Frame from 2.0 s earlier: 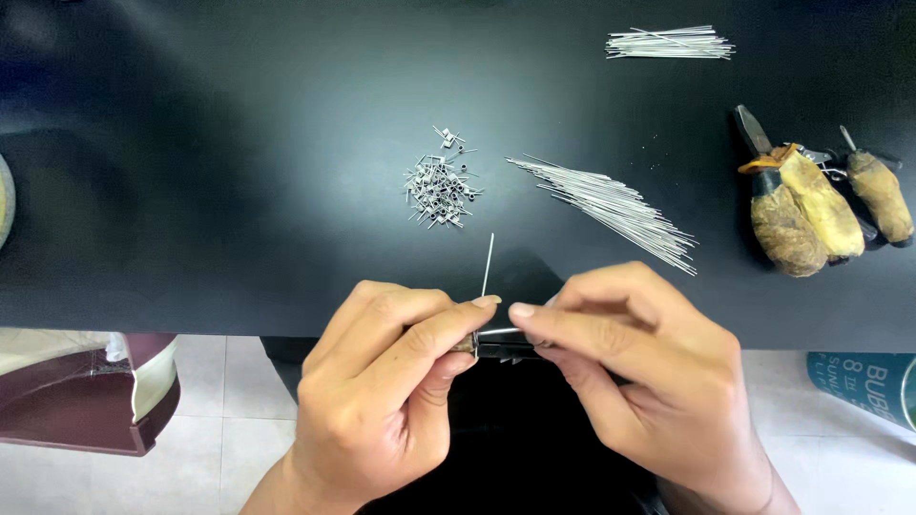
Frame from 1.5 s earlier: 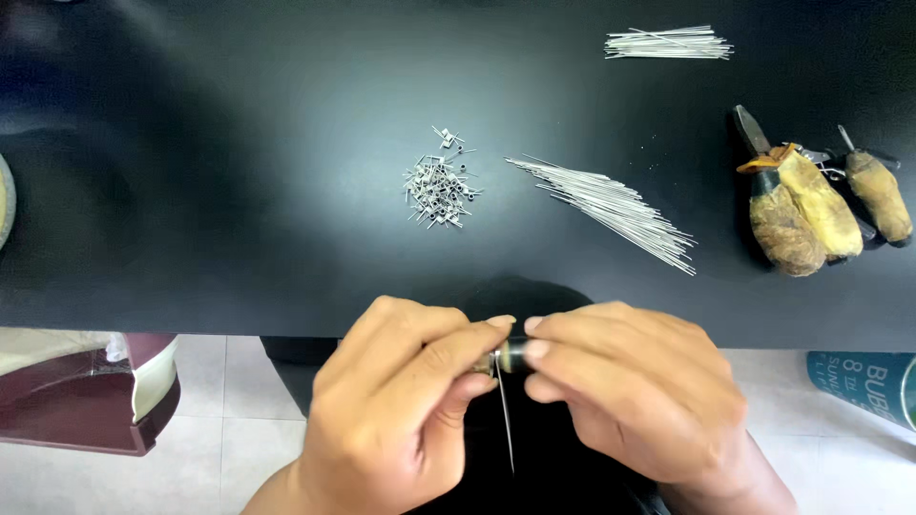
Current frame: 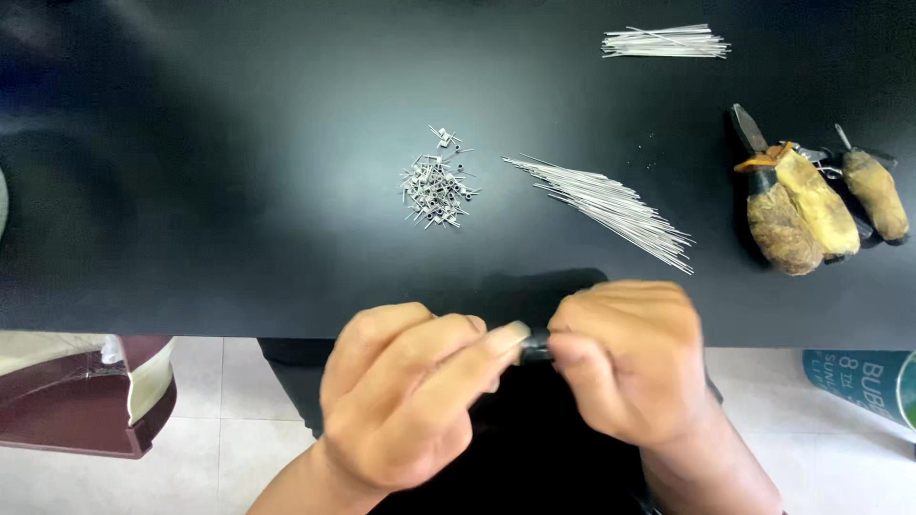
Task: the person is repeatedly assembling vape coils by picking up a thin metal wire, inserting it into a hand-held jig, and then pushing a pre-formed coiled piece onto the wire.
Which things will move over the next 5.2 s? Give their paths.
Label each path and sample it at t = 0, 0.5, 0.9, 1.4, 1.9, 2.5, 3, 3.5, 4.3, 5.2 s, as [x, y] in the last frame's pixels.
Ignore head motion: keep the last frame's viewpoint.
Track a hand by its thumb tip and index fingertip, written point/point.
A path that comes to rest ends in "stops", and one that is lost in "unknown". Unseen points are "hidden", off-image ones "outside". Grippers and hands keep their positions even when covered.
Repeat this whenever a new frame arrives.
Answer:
coiling jig with tan handle and metal rod: [490, 355] [490, 352] [488, 338] [437, 285] [377, 232] [456, 336] [474, 388] [471, 382] [461, 333] [480, 348]
black cylindrical winding tool: [540, 345] [542, 341] [542, 330] [581, 266] [601, 277] [628, 292] [618, 326] [605, 372] [541, 325] [527, 346]
thin metal wire: hidden hidden [508, 335] [464, 273] hidden hidden hidden hidden hidden hidden
thin metal wire: hidden hidden hidden hidden hidden hidden [510, 398] [492, 406] [488, 273] [506, 415]
left hand: [493, 337]/[511, 336] [490, 327]/[509, 332] [479, 330]/[482, 340] [447, 295]/[432, 264] [406, 225]/[388, 225] [449, 335]/[486, 287] [472, 393]/[521, 317] [477, 389]/[517, 321] [454, 330]/[485, 299] [474, 358]/[470, 346]
right hand: [562, 332]/[589, 369] [573, 326]/[589, 365] [548, 345]/[534, 323] [565, 274]/[559, 263] [605, 201]/[608, 219] [584, 275]/[572, 280] [505, 379]/[519, 393] [516, 374]/[508, 390] [543, 308]/[518, 303] [541, 330]/[538, 345]

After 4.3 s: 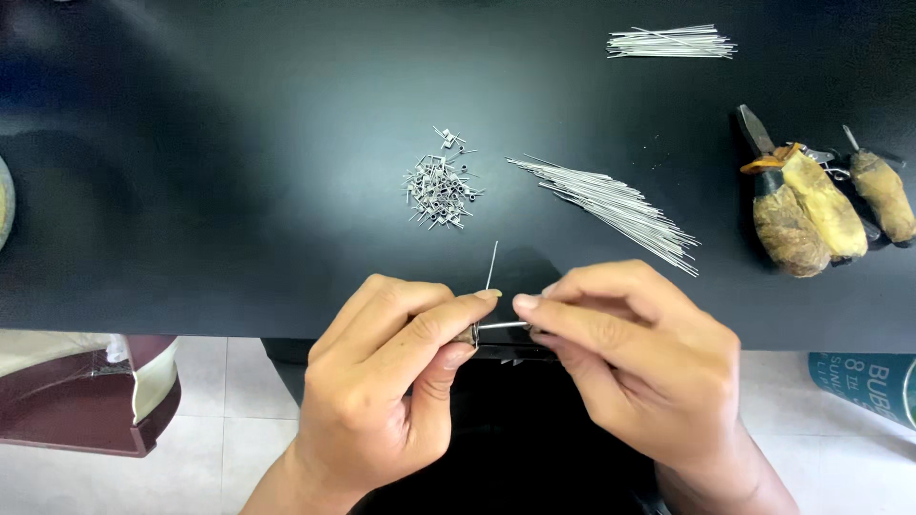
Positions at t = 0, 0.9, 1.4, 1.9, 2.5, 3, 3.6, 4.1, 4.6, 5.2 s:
coiling jig with tan handle and metal rod: [464, 335] [482, 350] [485, 351] [484, 349] [480, 346] [483, 345] [446, 306] [369, 244] [358, 274] [466, 397]
black cylindrical winding tool: [544, 326] [530, 347] [533, 341] [533, 338] [535, 342] [536, 341] [594, 282] [633, 261] [670, 241] hidden
thin metal wire: [491, 275] [508, 418] [502, 393] [501, 386] [502, 326] [503, 345] [473, 294] hidden hidden hidden
left hand: [457, 331]/[487, 300] [476, 360]/[473, 348] [478, 344]/[498, 335] [472, 341]/[495, 331] [467, 334]/[470, 352] [467, 331]/[475, 347] [449, 313]/[427, 300] [395, 236]/[381, 234] [359, 268]/[366, 226] [465, 406]/[519, 343]
right hand: [546, 309]/[521, 305] [544, 331]/[541, 346] [551, 327]/[552, 338] [544, 317]/[543, 328] [553, 361]/[543, 329] [542, 355]/[535, 312] [578, 272]/[564, 277] [608, 200]/[608, 217] [635, 188]/[637, 207] [505, 404]/[519, 406]

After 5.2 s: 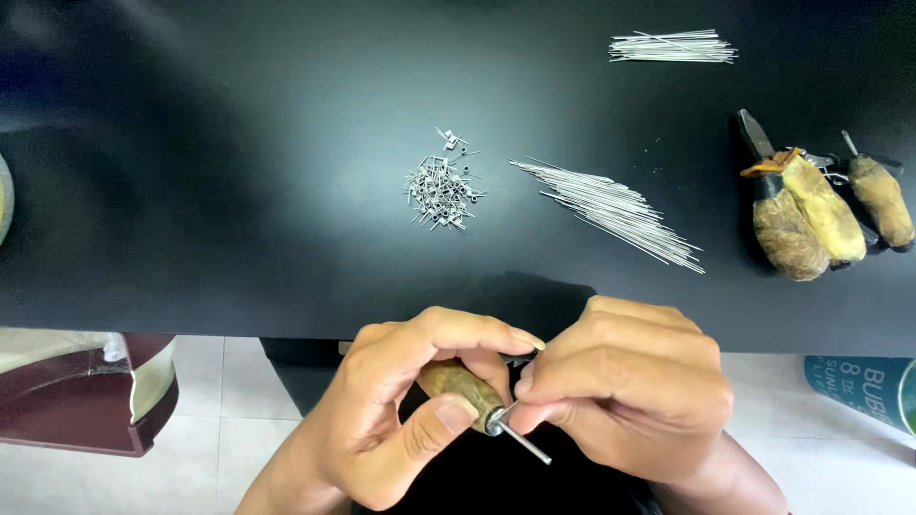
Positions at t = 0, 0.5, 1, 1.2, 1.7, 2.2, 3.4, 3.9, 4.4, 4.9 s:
coiling jig with tan handle and metal rod: [471, 396] [469, 405] [453, 356] [459, 344] [472, 367] [472, 361] [490, 366] [490, 360] [490, 351] [428, 263]
black cylindrical winding tool: hidden hidden [594, 301] [551, 333] [516, 346] [531, 354] [546, 356] [545, 348] [541, 341] [663, 231]
thin metal wire: [510, 409] [493, 432] [491, 285] [485, 278] [502, 310] [497, 311] hidden hidden [514, 343] hidden
left hand: [471, 405]/[524, 343] [474, 414]/[528, 348] [440, 350]/[484, 325] [449, 343]/[482, 308] [475, 360]/[498, 337] [472, 348]/[462, 374] [486, 330]/[525, 335] [463, 343]/[519, 324] [469, 363]/[465, 405] [436, 256]/[430, 248]
right hand: [509, 404]/[522, 406] [514, 396]/[511, 414] [567, 332]/[568, 288] [545, 339]/[530, 324] [532, 361]/[512, 358] [535, 365]/[531, 331] [573, 339]/[581, 392] [572, 322]/[578, 384] [568, 327]/[565, 373] [609, 227]/[621, 187]

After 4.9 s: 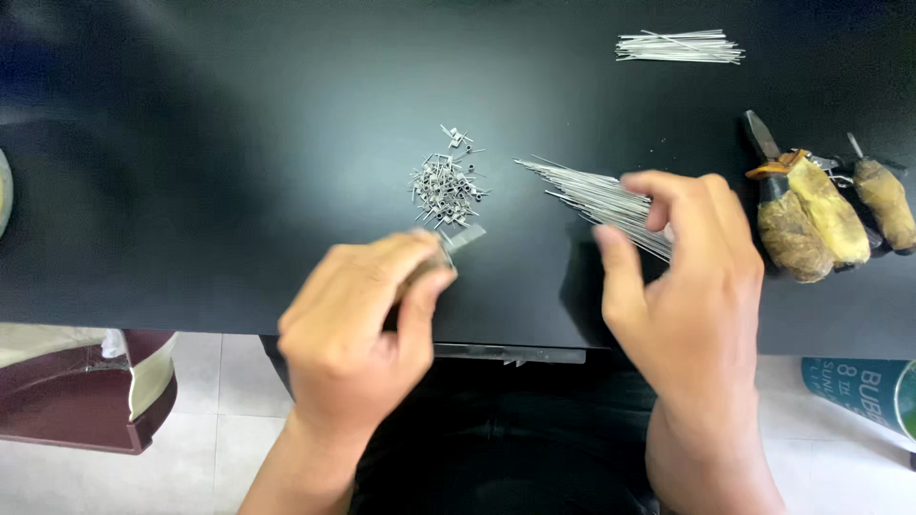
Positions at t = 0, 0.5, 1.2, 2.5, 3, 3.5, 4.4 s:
coiling jig with tan handle and metal rod: [432, 262] [375, 241] [466, 387] [463, 346] [487, 361] [483, 355] [492, 352]
black cylindrical winding tool: [668, 232] hidden hidden [542, 324] [536, 352] [549, 343] [543, 340]
thin metal wire: hidden hidden [504, 414] [489, 285] [517, 427] [504, 390] hidden
left hand: [440, 254]/[435, 247] [374, 227]/[373, 211] [460, 398]/[512, 326] [452, 346]/[485, 314] [488, 377]/[502, 334] [493, 341]/[513, 321] [484, 324]/[514, 320]
right hand: [613, 227]/[627, 187] [622, 198]/[623, 214] [534, 358]/[520, 396] [558, 330]/[538, 336] [539, 379]/[547, 351] [518, 393]/[532, 290] [566, 334]/[574, 369]

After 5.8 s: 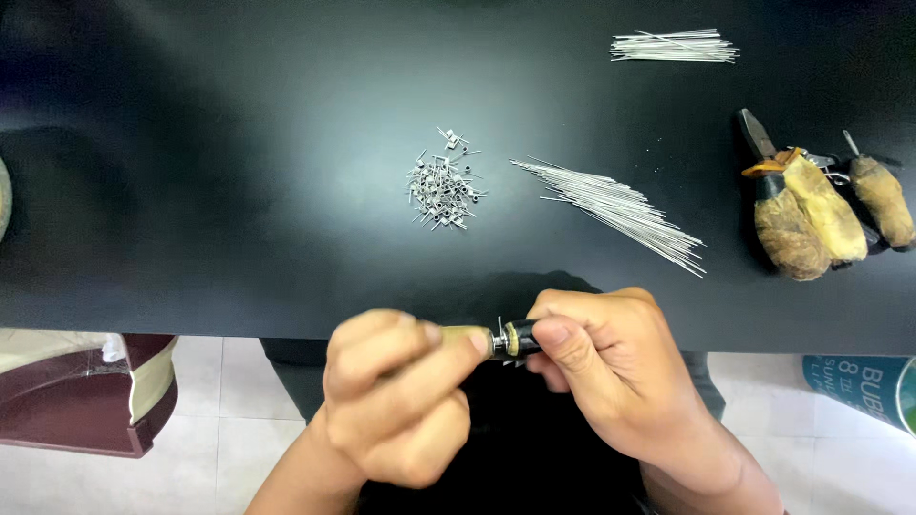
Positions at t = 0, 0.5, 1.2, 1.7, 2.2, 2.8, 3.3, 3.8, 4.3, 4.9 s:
coiling jig with tan handle and metal rod: [475, 342] [433, 296] [361, 244] [456, 366] [470, 390] [455, 340] [472, 356] [477, 354] [484, 349] [475, 350]
black cylindrical winding tool: [530, 338] [593, 291] [672, 234] hidden hidden [557, 333] [512, 339] [531, 346] stops
thin metal wire: [501, 336] [463, 283] hidden hidden hidden hidden hidden hidden hidden hidden
thin metal wire: hidden hidden hidden [512, 382] [493, 413] [484, 267] [502, 297] [517, 413] [506, 402] [501, 319]
left hand: [451, 370]/[448, 405] [442, 309]/[410, 287] [361, 251]/[365, 199] [445, 365]/[501, 315] [468, 405]/[516, 345] [439, 337]/[477, 306] [475, 347]/[499, 325] [471, 344]/[471, 357] [470, 347]/[482, 349] [470, 340]/[460, 361]
right hand: [542, 321]/[550, 379] [592, 227]/[616, 196] [633, 187]/[629, 193] [521, 363]/[525, 374] [521, 370]/[507, 393] [533, 357]/[543, 316] [546, 353]/[511, 351] [538, 339]/[541, 330] [555, 327]/[547, 332] [547, 368]/[540, 324]

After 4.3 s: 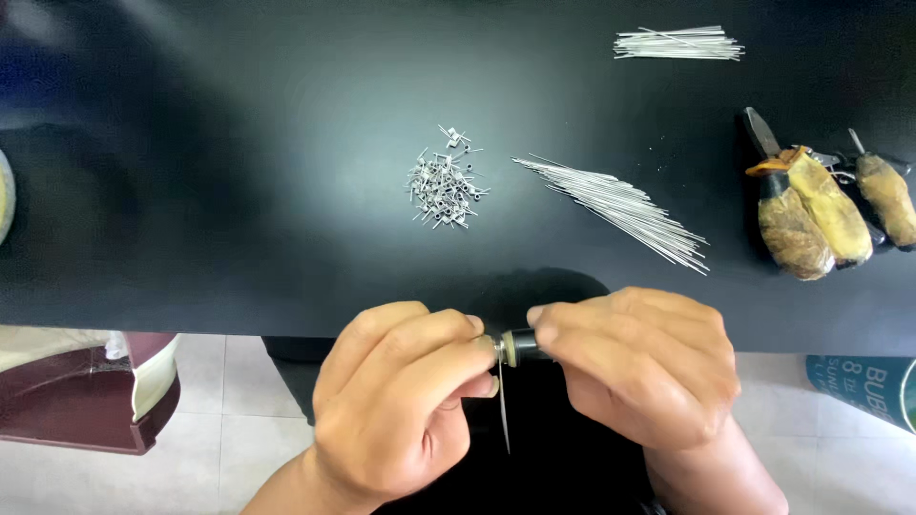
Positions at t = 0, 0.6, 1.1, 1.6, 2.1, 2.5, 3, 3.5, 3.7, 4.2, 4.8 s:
coiling jig with tan handle and metal rod: [482, 351] [473, 351] [477, 340] [480, 331] [440, 287] [375, 235] [420, 326] [470, 390] [469, 391] [469, 392] [460, 343]
black cylindrical winding tool: [530, 345] [534, 345] [532, 334] [539, 325] [579, 268] [614, 261] [661, 252] hidden hidden hidden [544, 338]
thin metal wire: [504, 403] [499, 320] [499, 337] [505, 335] [472, 273] hidden hidden hidden hidden hidden hidden
thin metal wire: hidden hidden hidden hidden hidden hidden hidden [504, 407] [504, 414] [492, 424] [481, 274]
left hand: [468, 349]/[480, 350] [468, 342]/[458, 363] [467, 332]/[471, 339] [464, 313]/[483, 325] [453, 294]/[439, 256] [403, 231]/[384, 223] [412, 327]/[439, 267] [471, 394]/[525, 321] [473, 402]/[522, 322] [479, 403]/[520, 328] [451, 337]/[483, 305]
right hand: [553, 329]/[546, 334] [545, 370]/[539, 326] [543, 348]/[531, 318] [527, 327]/[521, 311] [571, 279]/[555, 258] [602, 208]/[613, 216] [624, 218]/[613, 232] [516, 388]/[513, 399] [519, 387]/[508, 400] [534, 386]/[512, 394] [540, 329]/[521, 309]

